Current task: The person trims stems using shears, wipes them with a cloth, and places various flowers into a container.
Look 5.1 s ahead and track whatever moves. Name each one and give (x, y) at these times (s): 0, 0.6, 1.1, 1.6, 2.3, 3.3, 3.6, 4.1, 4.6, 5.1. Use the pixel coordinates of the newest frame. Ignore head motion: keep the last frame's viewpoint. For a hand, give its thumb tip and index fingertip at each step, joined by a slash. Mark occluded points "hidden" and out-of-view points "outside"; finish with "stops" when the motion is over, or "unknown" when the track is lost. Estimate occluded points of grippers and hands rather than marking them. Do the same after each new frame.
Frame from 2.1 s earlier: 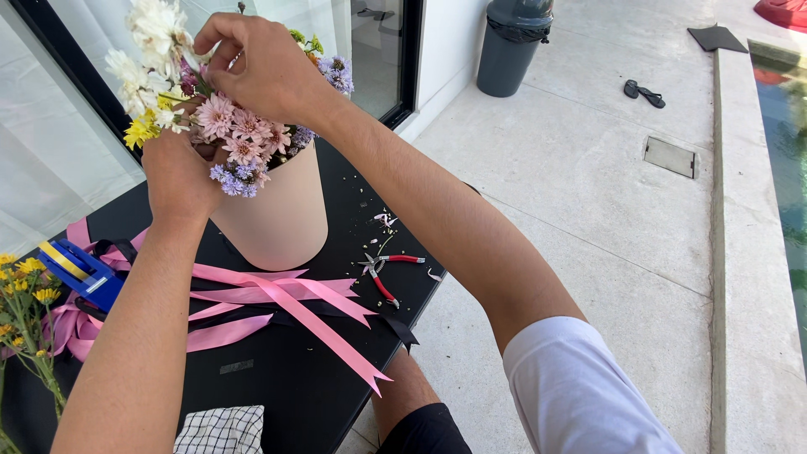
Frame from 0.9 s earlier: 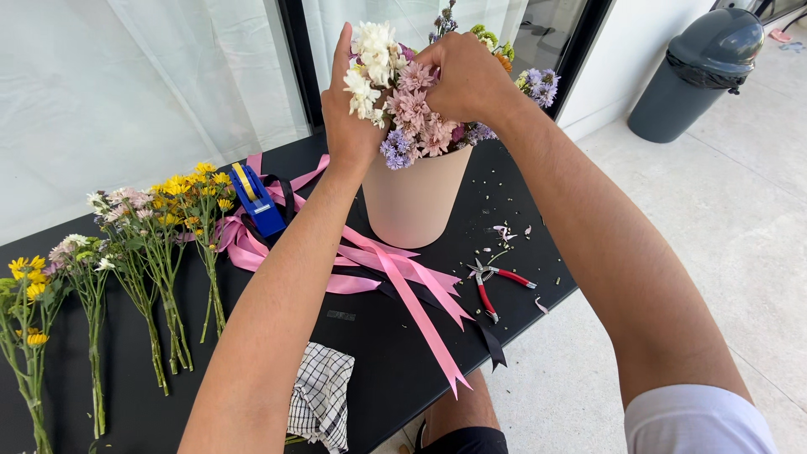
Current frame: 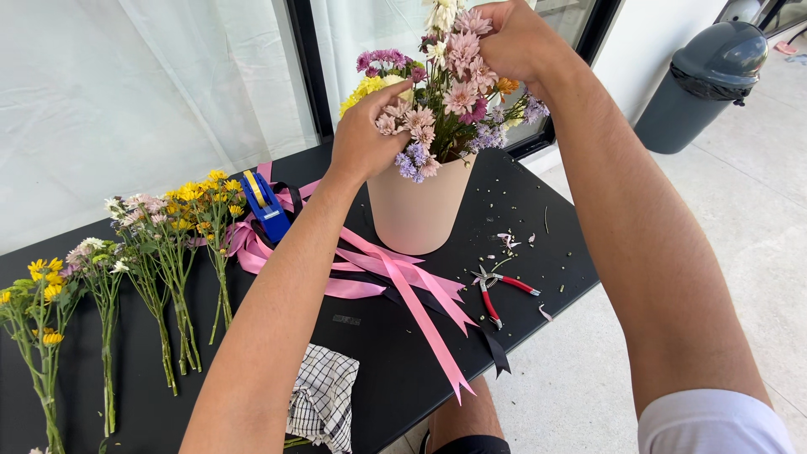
white flower stem: (439, 38) (385, 41) (380, 53) (380, 45) (417, 27) (425, 26) (424, 31) (427, 28) (440, 22) (446, 11)
pale pink flower stem: (463, 63) (439, 67) (436, 41) (427, 26) (414, 7) (420, 12) (412, 18) (399, 20) (382, 21) (374, 16)
left hand: (409, 132)/(412, 80) (409, 115)/(407, 109) (399, 123)/(410, 107) (410, 87)/(395, 79) (403, 48)/(415, 56) (407, 39)/(414, 10) (426, 72)/(396, 11) (412, 69)/(392, 31) (404, 81)/(393, 53) (403, 72)/(398, 79)
right hand: (494, 61)/(448, 53) (453, 56)/(442, 60) (461, 20)/outside (482, 6)/(470, 8) (417, 61)/(435, 69) (409, 92)/(432, 78) (418, 95)/(432, 83) (420, 74)/(428, 75) (428, 57)/(437, 54) (437, 61)/(444, 61)

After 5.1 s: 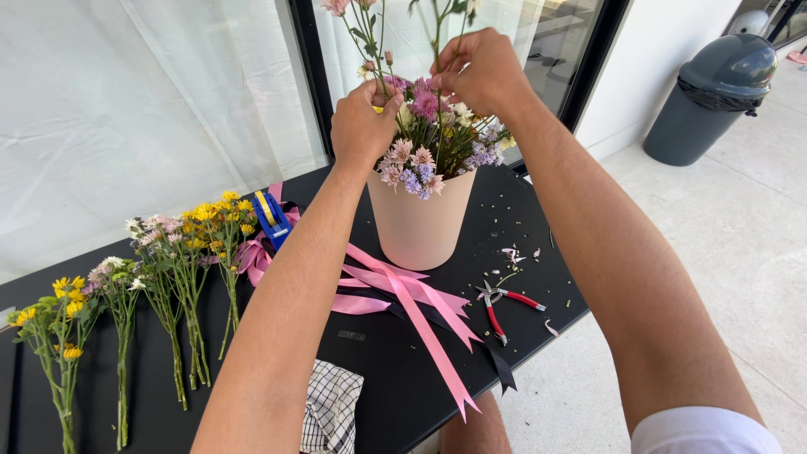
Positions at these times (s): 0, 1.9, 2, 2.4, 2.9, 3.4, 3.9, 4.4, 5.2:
white flower stem: (438, 38) hidden (442, 150) (353, 428) outside outside outside outside outside
black and white checkered cloth: (330, 409) (330, 409) (330, 409) (330, 409) (330, 409) (330, 409) (324, 388) outside outside
left hand: (400, 94)/(396, 101) (393, 158)/(421, 129) (385, 229)/(420, 193) outside outside outside outside outside outside

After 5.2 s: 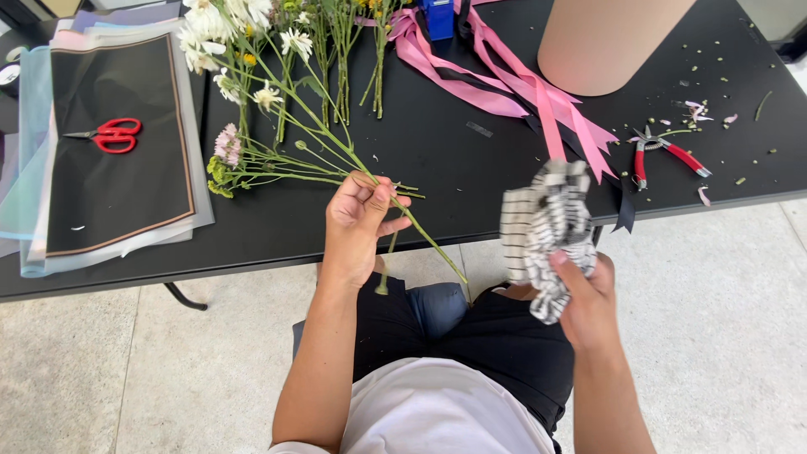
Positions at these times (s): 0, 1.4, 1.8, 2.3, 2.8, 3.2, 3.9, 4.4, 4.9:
white flower stem: (330, 135) (344, 137) (355, 123) (339, 123) (342, 145) (369, 148) (462, 108) (570, 80) (619, 81)
black and white checkered cloth: (547, 237) (533, 208) (461, 248) (512, 193) (483, 147) stops
red-handled pruning shears: (656, 150) (656, 150) (656, 150) (656, 150) (656, 150) (665, 148) (717, 155) (666, 198) (684, 193)
left hand: (383, 183)/(385, 185) (406, 182)/(403, 191) (404, 185)/(404, 191) (387, 186)/(389, 181) (387, 203)/(376, 178) (418, 203)/(408, 187) (501, 156)/(491, 143) (602, 132)/(593, 121) (643, 133)/(638, 120)
right hand: (549, 241)/(549, 250) (530, 226)/(536, 217) (455, 282)/(460, 249) (494, 213)/(525, 193) (533, 166)/(543, 148) (639, 169)/(681, 148) (689, 183)/(706, 148) (654, 225)/(660, 174) (677, 215)/(686, 171)

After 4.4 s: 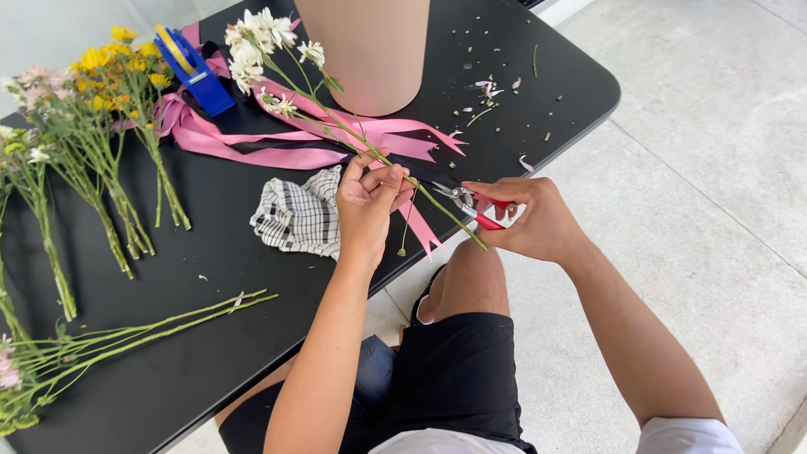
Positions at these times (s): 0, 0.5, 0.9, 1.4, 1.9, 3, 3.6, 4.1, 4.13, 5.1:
white flower stem: (343, 129) (392, 106) (393, 105) (394, 106) (391, 105) (316, 162) (284, 162) (294, 193) (297, 195) (311, 175)
red-handled pruning shears: (479, 206) (498, 181) (497, 174) (503, 178) (500, 174) (463, 169) (484, 98) (497, 203) (498, 212) (491, 179)
left hand: (398, 166)/(387, 154) (437, 146)/(429, 132) (443, 146)/(433, 133) (446, 147)/(436, 135) (444, 145)/(432, 134) (415, 149)/(405, 155) (374, 153)/(364, 154) (364, 173)/(355, 174) (366, 176)/(357, 178) (389, 156)/(377, 158)
right hand: (483, 234)/(463, 186) (499, 209)/(487, 166) (502, 201)/(491, 162) (502, 203)/(493, 165) (499, 198)/(492, 161) (441, 200)/(445, 170) (467, 109)/(472, 101) (475, 228)/(484, 193) (475, 234)/(485, 200) (473, 191)/(477, 172)

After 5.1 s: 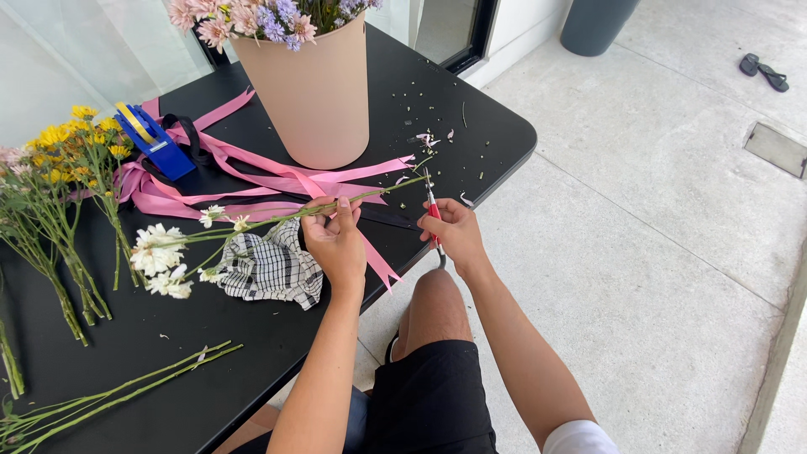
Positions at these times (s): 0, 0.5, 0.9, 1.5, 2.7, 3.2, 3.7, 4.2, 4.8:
white flower stem: (271, 221) (246, 203) (124, 295) (2, 405) (127, 298) (144, 281) (101, 308) (26, 348) outside
black and white checkered cloth: (270, 266) (270, 266) (270, 266) (263, 259) (305, 325) (304, 358) (357, 332) (331, 360) (301, 256)
red-handled pruning shears: (432, 211) (421, 186) (410, 188) (417, 188) stops
left hand: (342, 199)/(332, 201) (320, 190)/(308, 186) (232, 281)/(219, 267) (137, 365)/(119, 343) (220, 349)/(154, 319) (220, 357)/(171, 330) (189, 374)/(134, 337) (154, 400)/(96, 365) outside
right hand: (421, 224)/(423, 208) (411, 202)/(423, 183) (395, 200)/(410, 180) (294, 280)/(275, 252) (303, 374)/(297, 343) (280, 412)/(284, 377) (344, 377)/(343, 353) (322, 417)/(327, 386) (240, 335)/(229, 322)

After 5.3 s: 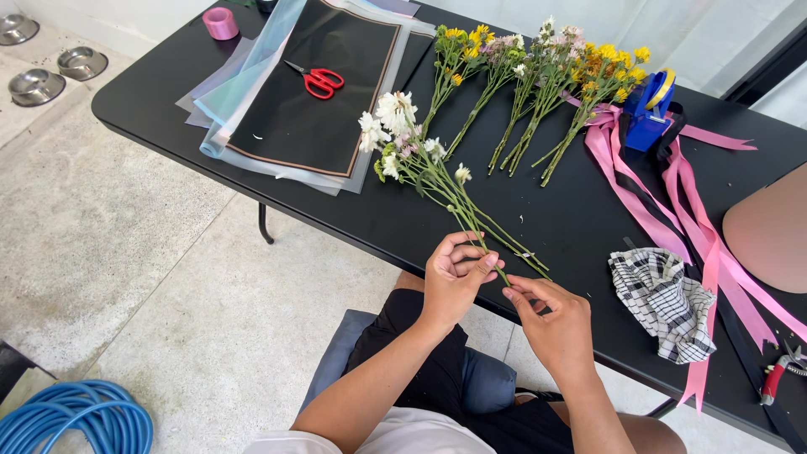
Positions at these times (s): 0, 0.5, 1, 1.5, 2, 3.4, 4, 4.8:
white flower stem: (444, 189) (442, 170) (445, 180) (447, 182) (447, 182) (536, 159) (541, 131) (591, 133)
bunch of pink and green flowers: (448, 195) (448, 195) (448, 195) (448, 195) (442, 184) (533, 170) (541, 133) (599, 141)
left hand: (494, 256)/(481, 233) (487, 264)/(470, 229) (477, 276)/(476, 247) (480, 269)/(480, 244) (481, 272)/(482, 249) (567, 275)/(573, 232) (565, 234)/(575, 233) (604, 233)/(616, 223)
right hand: (509, 291)/(507, 278) (511, 267)/(500, 256) (521, 241)/(511, 239) (525, 236)/(518, 236) (515, 242)/(515, 237) (536, 304)/(541, 293) (542, 313)/(533, 298) (561, 307)/(539, 309)

